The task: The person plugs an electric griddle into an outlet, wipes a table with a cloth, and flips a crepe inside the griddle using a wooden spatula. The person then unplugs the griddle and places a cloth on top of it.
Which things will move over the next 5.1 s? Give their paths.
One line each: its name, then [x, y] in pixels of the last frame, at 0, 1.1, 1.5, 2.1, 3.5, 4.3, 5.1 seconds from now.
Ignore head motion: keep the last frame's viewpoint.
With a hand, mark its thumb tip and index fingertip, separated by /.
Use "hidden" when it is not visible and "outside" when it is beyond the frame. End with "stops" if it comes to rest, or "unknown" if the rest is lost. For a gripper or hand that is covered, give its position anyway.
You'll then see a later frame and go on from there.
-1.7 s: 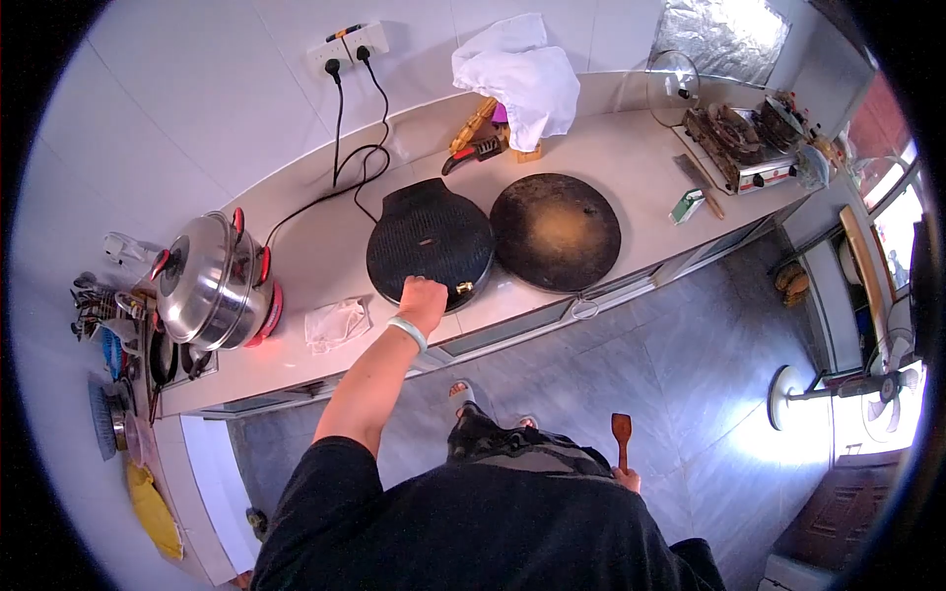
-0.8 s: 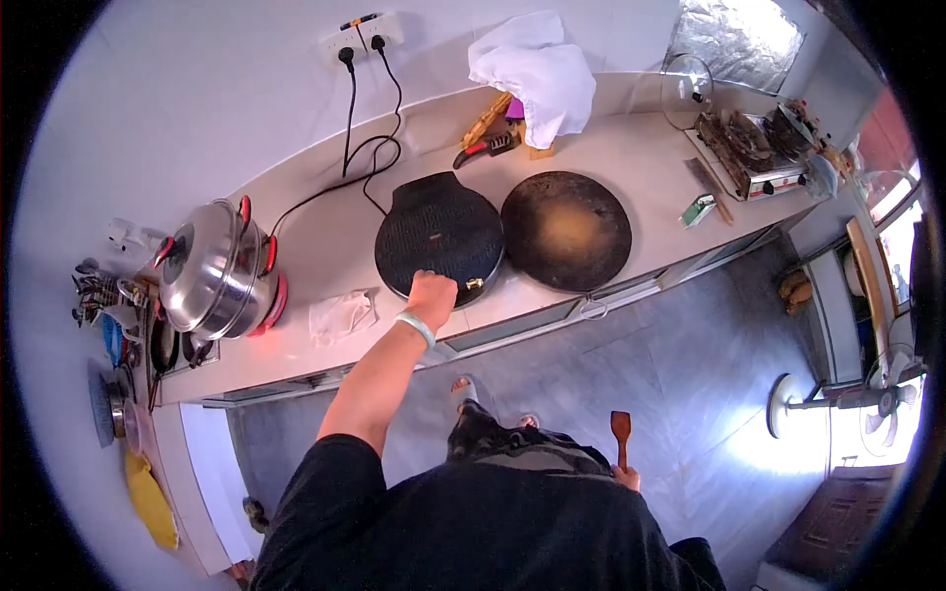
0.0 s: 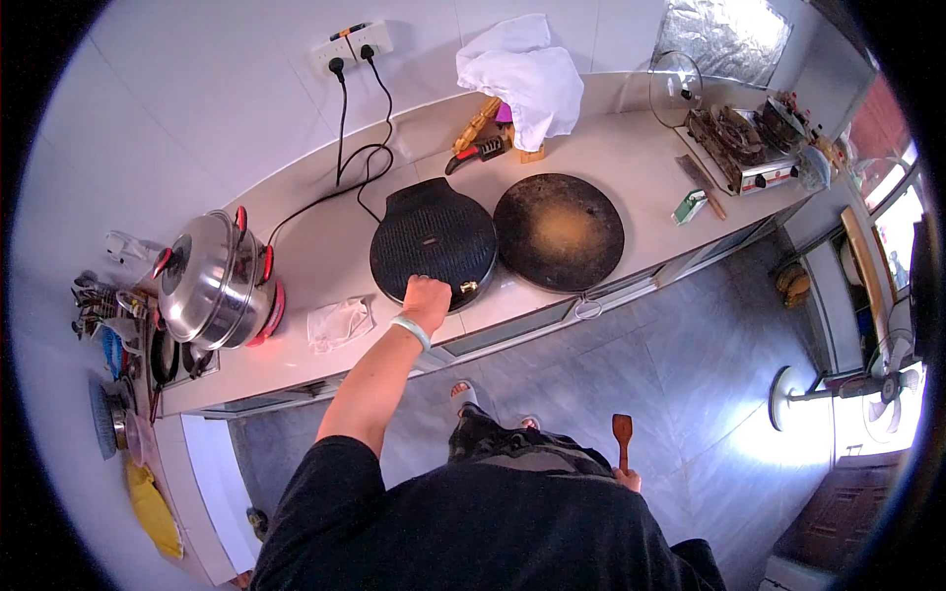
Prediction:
wooden spatula: [622, 439] [622, 437] [619, 440] [596, 419] [588, 406] [599, 403] [600, 401]
right hand: [614, 468]/[618, 476] [614, 467]/[617, 474] [608, 469]/[609, 477] [583, 447]/[585, 456] [574, 435]/[576, 444] [584, 431]/[587, 440] [585, 428]/[588, 437]

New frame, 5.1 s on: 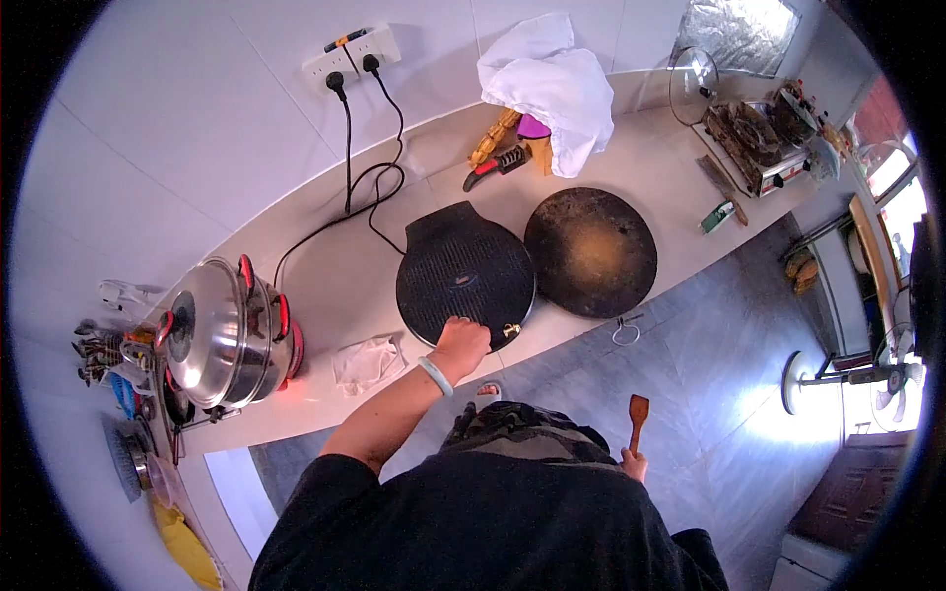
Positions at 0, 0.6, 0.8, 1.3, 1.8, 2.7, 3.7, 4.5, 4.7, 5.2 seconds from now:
black electric griddle lid: [466, 279] [465, 279] [465, 280] [465, 280] [464, 278] [464, 278] [462, 268] [421, 176] [417, 166] [415, 159]
wooden spatula: [637, 421] [642, 421] [642, 419] [643, 421] [644, 424] [644, 427] [649, 428] [645, 445] [643, 445] [646, 437]
left hand: [486, 349]/[476, 345] [488, 350]/[475, 346] [488, 352]/[475, 345] [485, 348]/[476, 345] [485, 347]/[476, 344] [489, 351]/[475, 345] [472, 322]/[457, 312] [394, 130]/[384, 134] [386, 113]/[379, 117] [381, 84]/[373, 106]
right hand: [624, 448]/[626, 456] [629, 449]/[630, 456] [630, 448]/[632, 455] [630, 450]/[632, 458] [630, 452]/[631, 461] [630, 454]/[630, 462] [634, 455]/[635, 462] [627, 470]/[627, 478] stops

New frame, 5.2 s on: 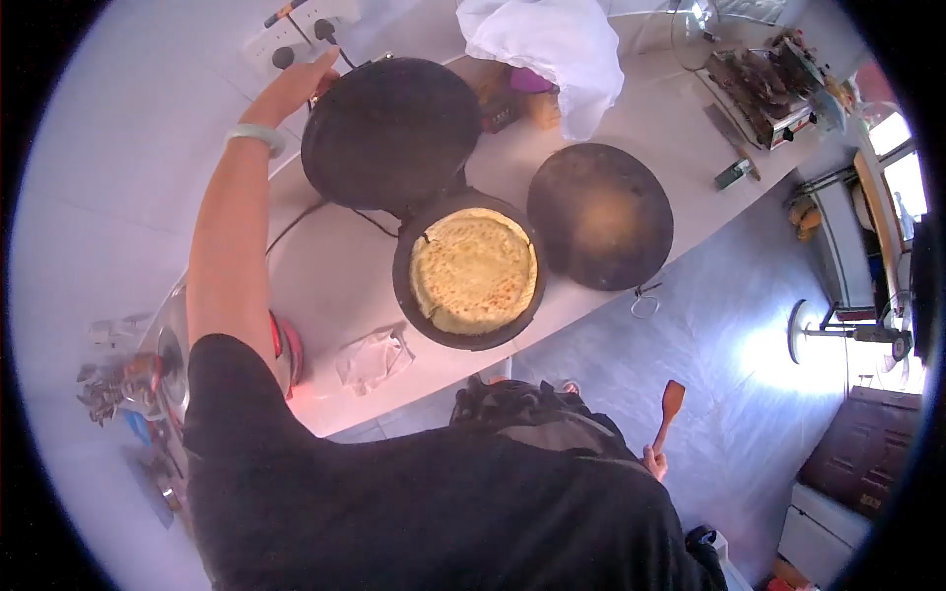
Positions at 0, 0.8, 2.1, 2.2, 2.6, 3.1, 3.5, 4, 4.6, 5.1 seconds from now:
wooden spatula: [668, 412] [536, 310] [526, 263] [534, 265] [518, 279] [501, 282] [497, 285] [509, 303] [534, 309] [532, 310]
left hand: [338, 53]/[333, 79] [453, 370]/[457, 367] [447, 400]/[448, 395] [450, 397]/[453, 391] [458, 388]/[461, 383] [450, 390]/[454, 384] [450, 389]/[454, 382] [445, 388]/[449, 383] [454, 354]/[457, 345] [451, 356]/[453, 348]
right hand: [650, 445]/[650, 454] [586, 339]/[579, 327] [571, 292]/[561, 278] [578, 294]/[569, 284] [530, 286]/[546, 288] [494, 249]/[529, 267] [483, 235]/[517, 265] [532, 262]/[550, 293] [562, 334]/[560, 334] [567, 322]/[563, 327]

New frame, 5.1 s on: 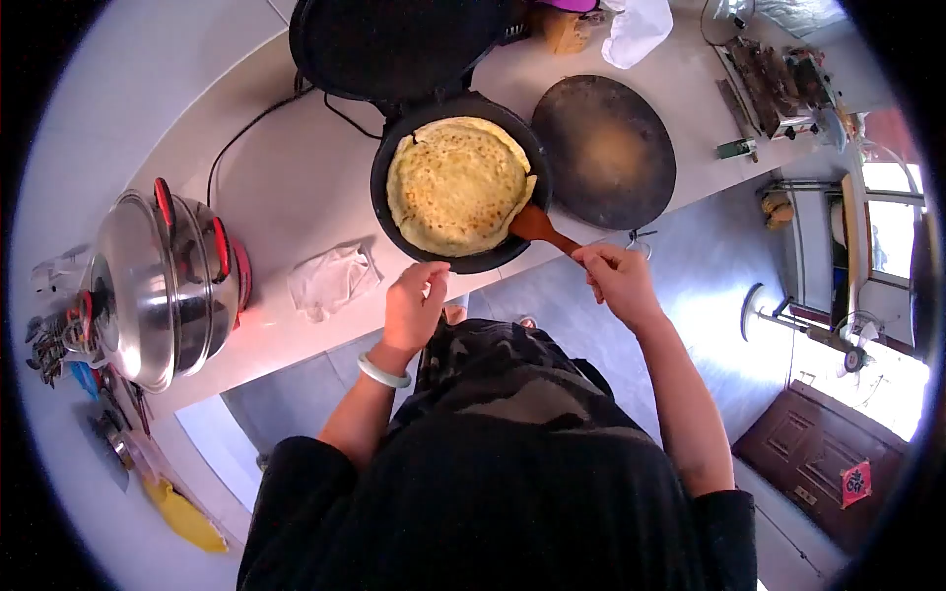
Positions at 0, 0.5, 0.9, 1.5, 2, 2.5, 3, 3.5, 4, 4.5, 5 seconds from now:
black electric griddle lid: [398, 34] [398, 34] [398, 34] [398, 34] [398, 34] [398, 34] [398, 34] [398, 34] [398, 34] [398, 34] [405, 15]
wooden spatula: [547, 233] [560, 216] [556, 216] [527, 231] [514, 220] [532, 222] [534, 227] [528, 167] [478, 245] [512, 227] [609, 247]
round golden crepe: [460, 186] [459, 183] [456, 186] [456, 185] [458, 181] [470, 172] [480, 153] [455, 188] stops
left hand: [443, 279]/[445, 269] [448, 249]/[448, 243] [437, 267]/[436, 259] [429, 283]/[430, 276] [435, 243]/[430, 228] [499, 186]/[470, 158] [462, 236]/[435, 207] [373, 344]/[365, 324] [367, 322]/[362, 306] outside outside
right hand: [587, 252]/[579, 258] [597, 247]/[586, 245] [607, 238]/[595, 238] [547, 243]/[541, 239] [517, 213]/[510, 217] [541, 222]/[529, 219] [556, 258]/[546, 229] [570, 253]/[561, 254] [531, 277]/[534, 288] [571, 282]/[566, 293] [644, 325]/[626, 329]

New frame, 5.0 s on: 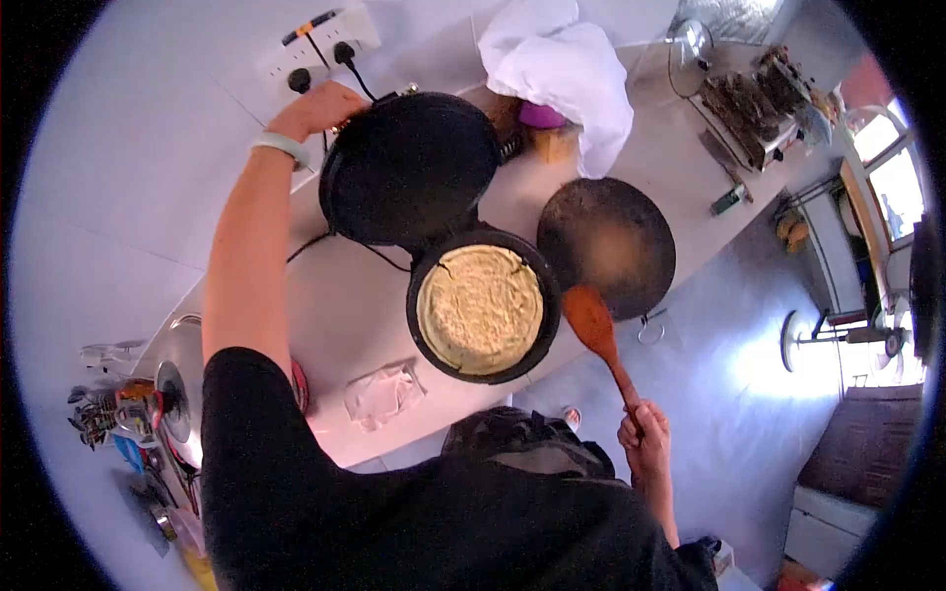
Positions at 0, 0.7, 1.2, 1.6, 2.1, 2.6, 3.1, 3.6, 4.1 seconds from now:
black electric griddle lid: [409, 168] [480, 289] [481, 298] stops
wooden spatula: [606, 346] [652, 346] [664, 360] [652, 348] [593, 324] [586, 268] [568, 241] stops
left hand: [366, 104]/[356, 116] [497, 354]/[486, 342] [515, 378]/[506, 374] [516, 378]/[505, 376] [488, 410]/[484, 403] [429, 428]/[432, 434] [407, 432]/[411, 438] [407, 418]/[400, 412] [403, 435]/[400, 428]
right hand: [645, 405]/[631, 411] [684, 409]/[669, 413] [690, 415]/[677, 418] [669, 408]/[656, 410] [614, 386]/[603, 383] [602, 318]/[595, 317] [582, 286]/[590, 275] [591, 288]/[598, 275] [619, 362]/[618, 349]

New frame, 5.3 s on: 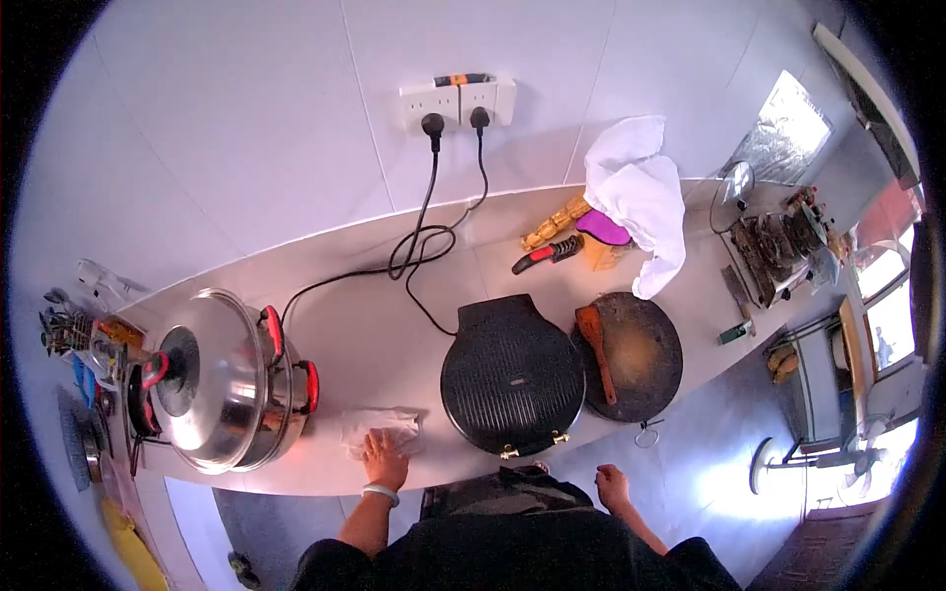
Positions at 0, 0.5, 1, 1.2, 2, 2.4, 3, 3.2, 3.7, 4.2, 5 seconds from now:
left hand: [405, 457]/[383, 433] [408, 452]/[383, 426] [411, 396]/[403, 401] [438, 324]/[437, 325] [521, 151]/[506, 150] [473, 125]/[465, 114] [479, 114]/[464, 124] [480, 113]/[458, 124] [488, 117]/[463, 121] [480, 110]/[459, 120] [483, 122]/[466, 128]
right hand: [598, 474]/[598, 471] [584, 502]/[584, 501] [586, 508]/[587, 509] [584, 510]/[583, 511] [594, 536]/[593, 535] [580, 558]/[581, 558] [583, 545]/[581, 544] [584, 542]/[581, 541] [589, 544]/[587, 543] [584, 546]/[583, 545] [582, 557]/[580, 556]

